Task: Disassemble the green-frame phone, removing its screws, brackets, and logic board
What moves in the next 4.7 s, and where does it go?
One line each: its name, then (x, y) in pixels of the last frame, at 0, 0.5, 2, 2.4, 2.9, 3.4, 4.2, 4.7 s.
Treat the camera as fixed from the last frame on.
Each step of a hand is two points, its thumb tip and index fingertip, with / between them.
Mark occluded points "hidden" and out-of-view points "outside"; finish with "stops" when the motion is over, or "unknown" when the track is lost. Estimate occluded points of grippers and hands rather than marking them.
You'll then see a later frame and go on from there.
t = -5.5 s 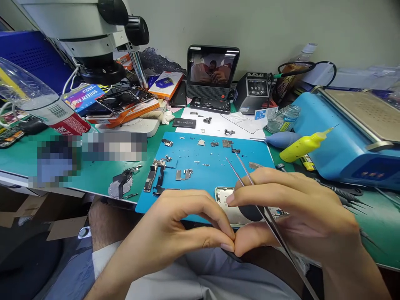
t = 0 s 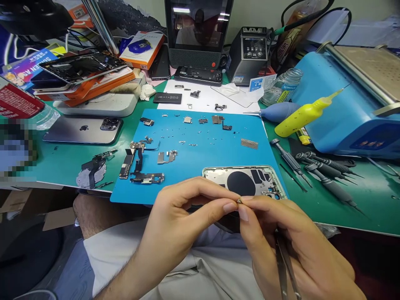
metal tweezers: (283, 265) (280, 264) (300, 272) (295, 260) (276, 227) (270, 266) (267, 274) (262, 279)
tiny metal switch part: (239, 201) (237, 203) (235, 215) (234, 210) (231, 207) (230, 203) (233, 204) (232, 206)
left hand: (239, 200)/(241, 200) (238, 197)/(235, 201) (235, 209)/(235, 208) (236, 208)/(236, 207) (232, 206)/(233, 206) (232, 203)/(235, 200) (233, 207)/(232, 204) (230, 203)/(231, 203)
right hand: (240, 204)/(242, 200) (237, 208)/(240, 201) (234, 216)/(231, 215) (231, 205)/(227, 211) (228, 202)/(228, 209) (238, 203)/(236, 202) (233, 214)/(232, 201) (235, 214)/(231, 210)

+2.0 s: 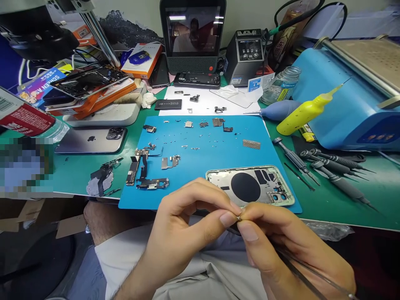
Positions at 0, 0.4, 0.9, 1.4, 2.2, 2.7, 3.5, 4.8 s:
metal tweezers: (306, 273) (301, 262) (280, 228) (277, 269) (275, 277) (270, 282) (308, 241) (290, 228)
tiny metal switch part: (239, 217) (237, 213) (235, 210) (234, 206) (237, 207) (236, 209) (242, 232) (242, 225)
left hand: (238, 212)/(238, 211) (239, 211)/(239, 210) (236, 208)/(236, 209) (235, 206)/(238, 202) (237, 210)/(235, 207) (234, 206)/(234, 206) (249, 236)/(244, 229) (251, 223)/(241, 224)
right hand: (238, 219)/(235, 218) (235, 208)/(231, 213) (231, 205)/(232, 212) (242, 205)/(239, 204) (239, 217)/(236, 204) (240, 217)/(234, 213) (235, 219)/(247, 228) (242, 218)/(246, 226)

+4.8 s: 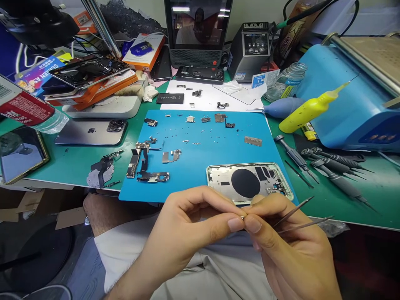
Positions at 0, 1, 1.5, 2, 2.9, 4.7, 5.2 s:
metal tweezers: (291, 222) (325, 261) (314, 257) (320, 259) (276, 261) hidden hidden
tiny metal switch part: (242, 217) (239, 213) (235, 213) (244, 212) (241, 216) hidden hidden
charging coil with black flex cable: (102, 170) (102, 170) (102, 170) (102, 170) (102, 170) (87, 160) (93, 161)
left hand: (251, 216)/(241, 217) (245, 209)/(236, 211) (243, 209)/(233, 211) (244, 217)/(243, 211) (230, 231)/(248, 217) (113, 155)/(115, 157) (103, 157)/(111, 147)
right hand: (243, 210)/(246, 219) (243, 214)/(246, 212) (235, 208)/(239, 210) (243, 210)/(247, 211) (239, 214)/(238, 217) unknown

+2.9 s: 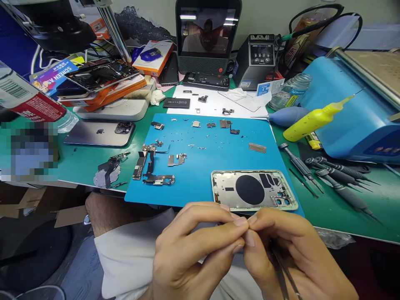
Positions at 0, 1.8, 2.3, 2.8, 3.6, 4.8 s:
metal tweezers: (283, 271) hidden hidden (294, 167) (266, 233) (257, 229)
tiny metal switch part: (248, 223) hidden hidden (273, 172) (244, 214) (230, 207)
charging coil with black flex cable: (109, 170) (101, 162) (106, 163) (102, 176) (212, 199) (226, 214)
left hand: (236, 238)/(256, 225) (120, 157)/(122, 158) (111, 158)/(118, 149) (113, 156)/(124, 159) (217, 197)/(225, 202) (227, 205)/(225, 210)

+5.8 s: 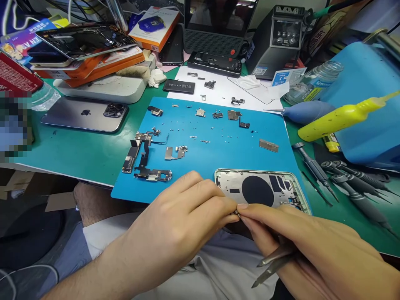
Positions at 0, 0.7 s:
metal tweezers: (276, 261) (277, 276)
right hand: (250, 214)/(239, 213) (257, 222)/(246, 221)

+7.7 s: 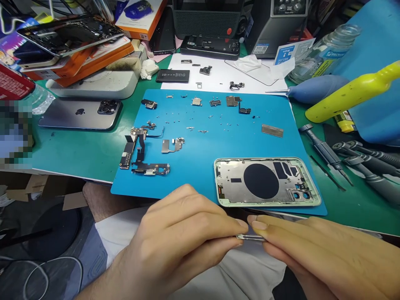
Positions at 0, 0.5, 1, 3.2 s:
metal tweezers: (258, 238) (275, 228) (262, 134) hidden
charging coil with black flex cable: (239, 238) (237, 237) (218, 201) (233, 187)
left hand: (243, 232)/(250, 233) (239, 229)/(247, 230) (226, 193)/(244, 195) (240, 187)/(243, 177)
right hand: (272, 258)/(251, 231) (285, 228)/(259, 218) (274, 134)/(269, 136) unknown

